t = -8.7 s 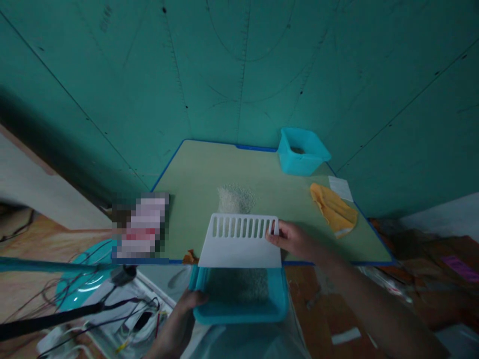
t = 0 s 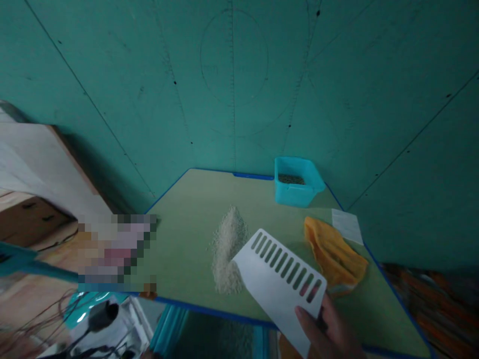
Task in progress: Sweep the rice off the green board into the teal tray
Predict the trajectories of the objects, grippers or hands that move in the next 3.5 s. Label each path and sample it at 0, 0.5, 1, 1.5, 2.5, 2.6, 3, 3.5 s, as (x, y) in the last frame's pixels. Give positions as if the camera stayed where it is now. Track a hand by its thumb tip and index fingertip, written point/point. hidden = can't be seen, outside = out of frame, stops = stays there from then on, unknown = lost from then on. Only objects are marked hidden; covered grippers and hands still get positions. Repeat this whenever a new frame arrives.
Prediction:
white slotted plastic scraper: (281, 285) (277, 289) (272, 292) (267, 283) (247, 253) (242, 260) (235, 278) (246, 258)
shallow teal tray: hidden hidden hidden (215, 354) (204, 348) (204, 350) (209, 349) (214, 350)
pile of white rice: (228, 251) (226, 257) (224, 263) (226, 255) (216, 282) (214, 290) (230, 232) (228, 217)

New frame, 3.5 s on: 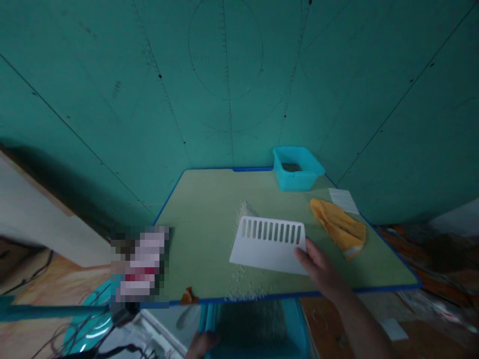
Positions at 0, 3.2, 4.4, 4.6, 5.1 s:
white slotted plastic scraper: (270, 244) (299, 273) (284, 252) (265, 246) (262, 268)
shallow teal tray: (254, 331) (252, 333) (249, 334) (247, 338) (241, 332)
pile of white rice: (244, 211) (238, 256) (235, 253) (237, 274) (241, 235)
left hand: (206, 302)/(215, 301) (212, 322)/(218, 327) (213, 341)/(214, 339) (211, 347)/(211, 347) (207, 339)/(211, 330)
right hand: (294, 248)/(290, 250) (316, 290)/(311, 277) (307, 264)/(302, 255) (287, 252)/(283, 247) (287, 272)/(281, 264)

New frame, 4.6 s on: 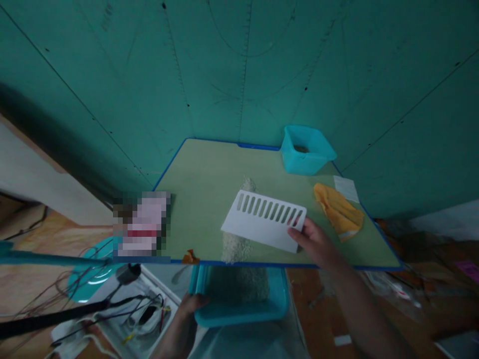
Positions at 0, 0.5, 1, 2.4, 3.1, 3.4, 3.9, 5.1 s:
white slotted plastic scraper: (265, 220) (260, 239) (256, 209) (255, 169) (249, 191) (248, 199) (256, 201) (296, 257)
pile of white rice: (235, 242) (241, 208) (235, 239) (237, 218) (238, 224) (238, 231) (235, 239) (233, 240)
left hand: (206, 300)/(206, 300) (203, 293)/(206, 287) (203, 292)/(205, 286) (199, 292)/(193, 295) (199, 275)/(203, 273) (203, 292)/(202, 286) (203, 292)/(201, 293) (211, 288)/(210, 287)
right hand: (287, 227)/(283, 223) (285, 245)/(279, 238) (283, 206)/(279, 196) (265, 167)/(267, 160) (262, 191)/(263, 183) (262, 198)/(264, 191) (273, 203)/(275, 197) (315, 259)/(314, 243)

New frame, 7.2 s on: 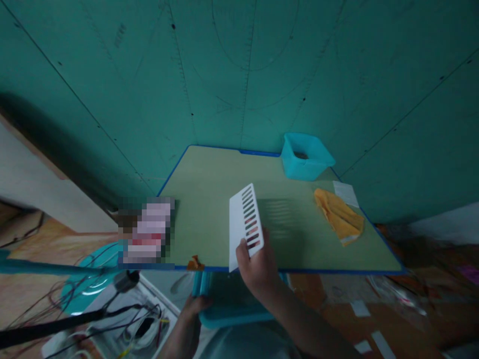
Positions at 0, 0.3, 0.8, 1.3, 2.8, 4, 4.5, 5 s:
white slotted plastic scraper: (244, 224) (253, 227) (275, 202) (286, 224) (295, 247) (265, 198) (265, 219) (265, 235)
pile of white rice: (247, 244) (247, 244) (247, 244) (247, 244) (238, 245) (237, 244) (239, 248) (238, 263)
left hand: (208, 278)/(213, 274) (210, 299)/(213, 291) (203, 285)/(209, 279) (206, 277)/(212, 277) unknown
right hand: (244, 242)/(246, 228) (253, 242)/(255, 230) (290, 204)/(289, 197) (303, 228)/(302, 223) (318, 250)/(311, 237) (281, 199)/(281, 195) (283, 221)/(283, 216) (285, 236)/(285, 233)

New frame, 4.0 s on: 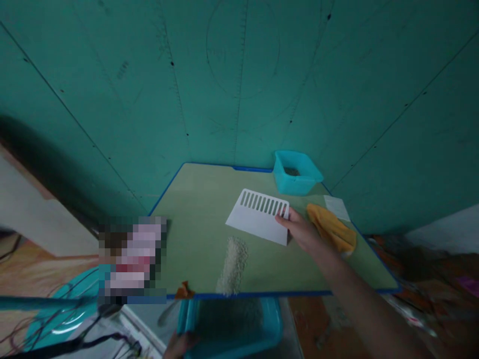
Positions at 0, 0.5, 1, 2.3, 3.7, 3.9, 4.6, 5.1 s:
white slotted plastic scraper: (260, 215) (260, 238) (261, 256) (245, 215) (239, 257) (240, 258) (241, 259) (241, 261)
pile of white rice: (233, 265) (235, 269) (233, 287) (232, 311) (236, 309) (236, 310) (237, 313) (237, 319)
left hand: (195, 328)/(185, 335) (203, 332)/(209, 319) (200, 332)/(201, 330) (194, 333)/(201, 314) stops
right hand: (276, 216)/(276, 212) (278, 239)/(278, 234) (280, 256)/(281, 252) (260, 217)/(262, 213) (258, 255)/(263, 252) (259, 256)/(264, 253) stops

